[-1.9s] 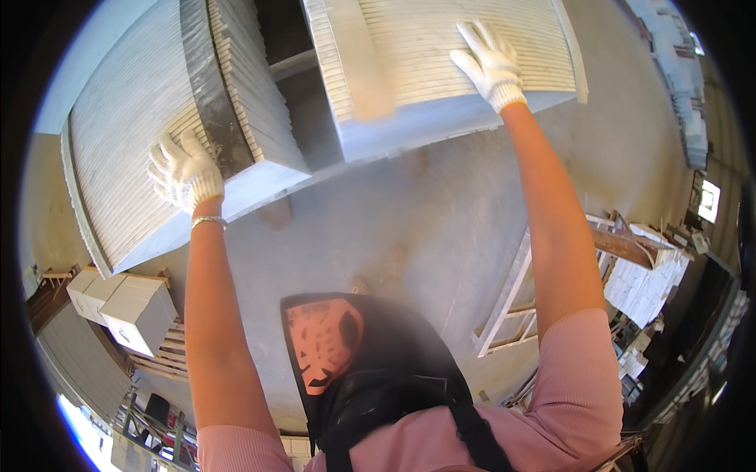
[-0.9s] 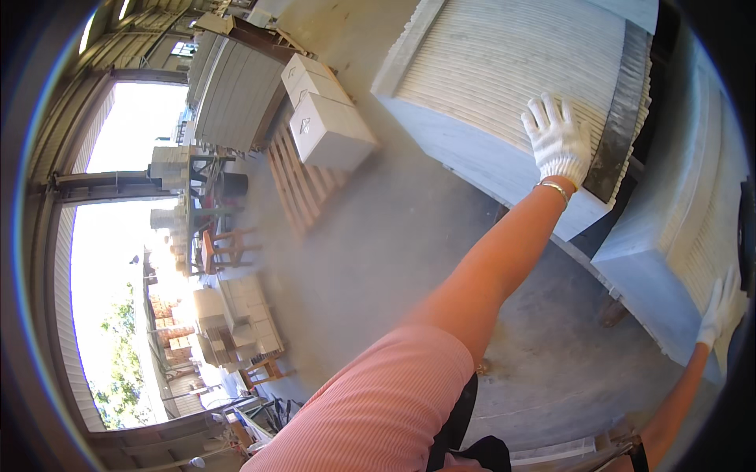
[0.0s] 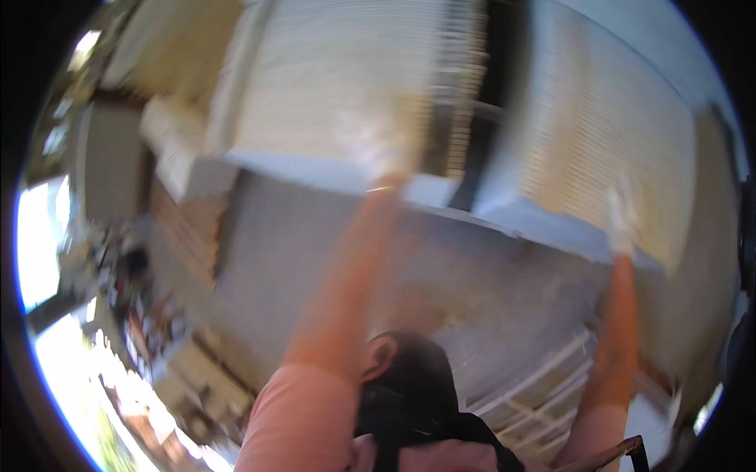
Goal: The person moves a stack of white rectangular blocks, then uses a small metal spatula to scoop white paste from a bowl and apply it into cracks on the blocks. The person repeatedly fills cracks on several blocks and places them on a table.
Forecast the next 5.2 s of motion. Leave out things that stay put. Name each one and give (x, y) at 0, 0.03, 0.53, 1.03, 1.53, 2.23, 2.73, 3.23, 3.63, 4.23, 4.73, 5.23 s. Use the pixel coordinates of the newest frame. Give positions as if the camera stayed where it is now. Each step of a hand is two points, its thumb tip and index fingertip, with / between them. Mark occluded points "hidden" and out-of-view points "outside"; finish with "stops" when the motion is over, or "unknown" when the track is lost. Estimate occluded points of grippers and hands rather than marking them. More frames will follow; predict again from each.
pallet stacked with white marble slabs: (496, 88) (495, 92) (527, 85) (530, 74) (508, 68) (509, 94) (537, 89) (540, 90) (542, 89) (519, 100) (523, 117) (539, 136)
left hand: (405, 126)/(382, 98) (401, 135)/(382, 103) (384, 108)/(360, 94) (384, 107)/(363, 90) (391, 133)/(369, 106) (377, 151)/(356, 130) (376, 149)/(354, 129) (375, 148)/(356, 128) (376, 147)/(355, 127) (404, 170)/(377, 145) (405, 188)/(383, 163) (382, 185)/(362, 163)
right hand: (614, 194)/(628, 177) (611, 196)/(626, 180) (596, 188)/(614, 172) (600, 190)/(618, 174) (601, 204)/(614, 188) (589, 230)/(609, 215) (580, 229)/(599, 214) (580, 231)/(598, 216) (580, 236)/(600, 220) (593, 253)/(607, 240) (588, 274)/(603, 261) (565, 288)/(587, 276)

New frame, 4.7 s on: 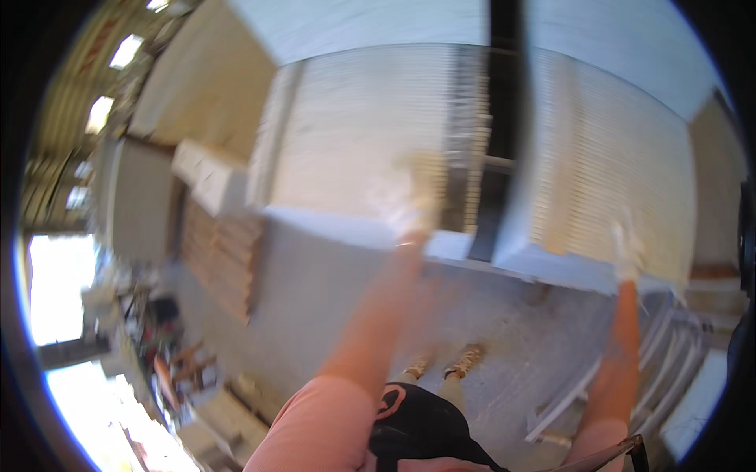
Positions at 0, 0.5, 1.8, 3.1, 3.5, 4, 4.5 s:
pallet stacked with white marble slabs: (506, 94) (520, 98) (526, 105) (525, 114) (519, 117) (521, 112) (527, 113)
left hand: (424, 182)/(400, 165) (403, 181)/(382, 166) (394, 174)/(376, 157) (423, 193)/(401, 175) (403, 200)/(384, 178) (382, 199)/(364, 181) (381, 201)/(363, 182)
right hand: (616, 226)/(625, 209) (597, 240)/(614, 223) (592, 244)/(610, 230) (606, 276)/(621, 260) (590, 287)/(615, 272) (577, 288)/(597, 276) (572, 297)/(593, 285)

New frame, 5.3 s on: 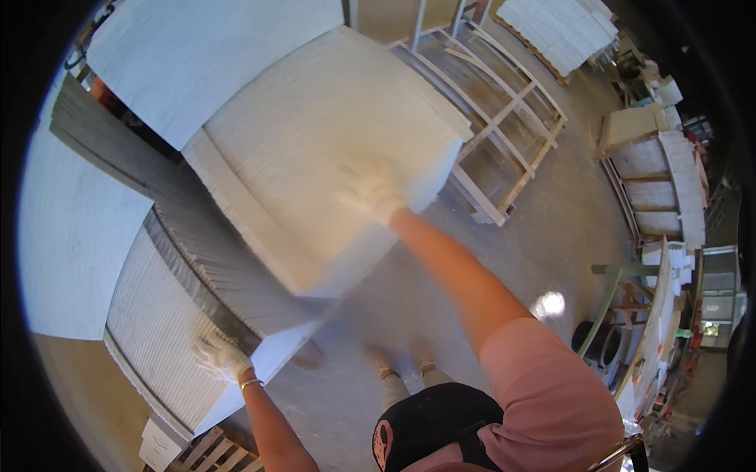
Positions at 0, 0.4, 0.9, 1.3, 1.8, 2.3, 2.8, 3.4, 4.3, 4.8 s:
pallet stacked with white marble slabs: (195, 201) (194, 199) (190, 202) (194, 200) (198, 192) (225, 215) (220, 195) (232, 222) (200, 208) (193, 200)
left hand: (210, 333)/(194, 336) (207, 333)/(190, 334) (208, 333)/(192, 335) (211, 334)/(195, 338) (214, 337)/(198, 341) (214, 336)/(199, 339) (226, 338)/(208, 343) (221, 343)/(204, 350) stops
right hand: (340, 195)/(338, 168) (336, 195)/(336, 166) (342, 192)/(341, 162) (347, 192)/(346, 163) (355, 193)/(354, 165) (365, 187)/(362, 157) (380, 183)/(375, 156) (370, 198)/(368, 168) (359, 206)/(359, 176) (359, 207)/(356, 180)

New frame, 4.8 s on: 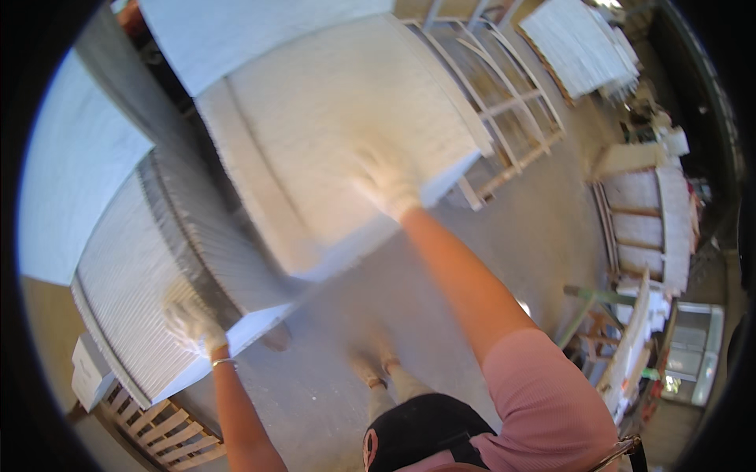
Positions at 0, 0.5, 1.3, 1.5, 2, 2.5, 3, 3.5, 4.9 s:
pallet stacked with white marble slabs: (189, 147) (198, 150) (204, 153) (205, 152) (204, 143) (193, 133) stops
left hand: (189, 297)/(168, 300) (195, 304)/(177, 307) (197, 303)/(181, 305) (198, 300)/(180, 304) (213, 310)/(198, 302) (299, 451)/(300, 453) (282, 396)/(281, 389) (280, 388)/(277, 384) (400, 461)/(401, 455)
right hand: (355, 178)/(357, 151) (362, 184)/(365, 155) (367, 185)/(368, 156) (366, 182)/(365, 152) (396, 294)/(396, 266) (446, 323)/(446, 320) (415, 323)/(404, 313) (477, 372)/(477, 368) (395, 311)/(388, 307)

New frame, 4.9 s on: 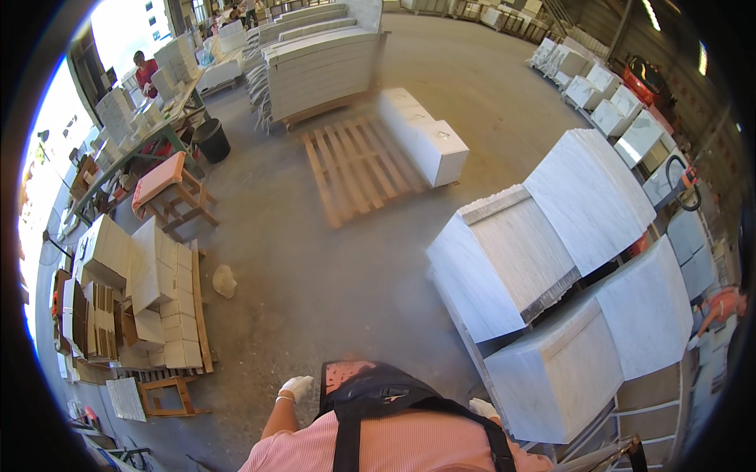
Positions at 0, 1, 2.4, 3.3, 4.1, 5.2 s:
left hand: (311, 381)/(309, 383) (252, 344)/(255, 350) (212, 283)/(216, 289) (161, 231)/(163, 235) (156, 167)/(156, 173) (170, 143)/(167, 143)
right hand: (468, 406)/(467, 403) (386, 299)/(392, 301) (312, 197)/(319, 200) (275, 178)/(286, 180) (234, 127)/(241, 128) (238, 127)/(244, 131)

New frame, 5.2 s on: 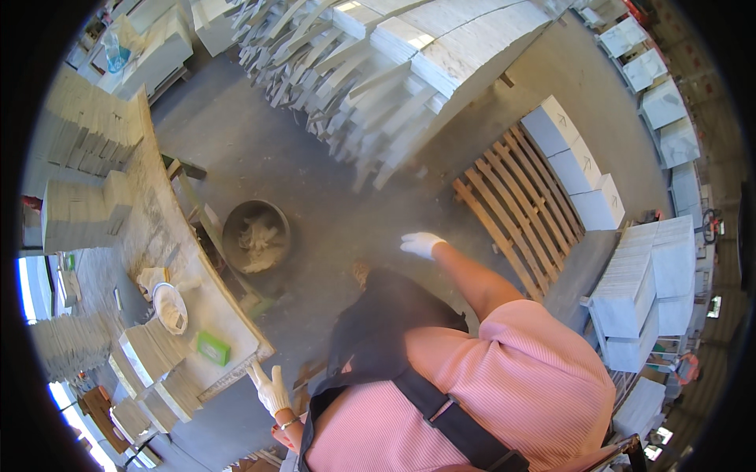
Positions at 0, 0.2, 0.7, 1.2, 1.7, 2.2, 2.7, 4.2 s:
left hand: (275, 368)/(252, 360) (268, 370)/(254, 365) (259, 360)/(255, 364) (259, 347)/(254, 349) (261, 345)/(256, 347) (256, 340)/(251, 341) (253, 344)/(247, 345) (270, 345)/(272, 344)
right hand: (402, 251)/(402, 243) (410, 249)/(411, 241) (434, 265)/(434, 262) (453, 272)/(454, 267) (427, 220)/(430, 212) (439, 272)/(439, 270) (430, 266)/(427, 259) (281, 283)/(275, 276)

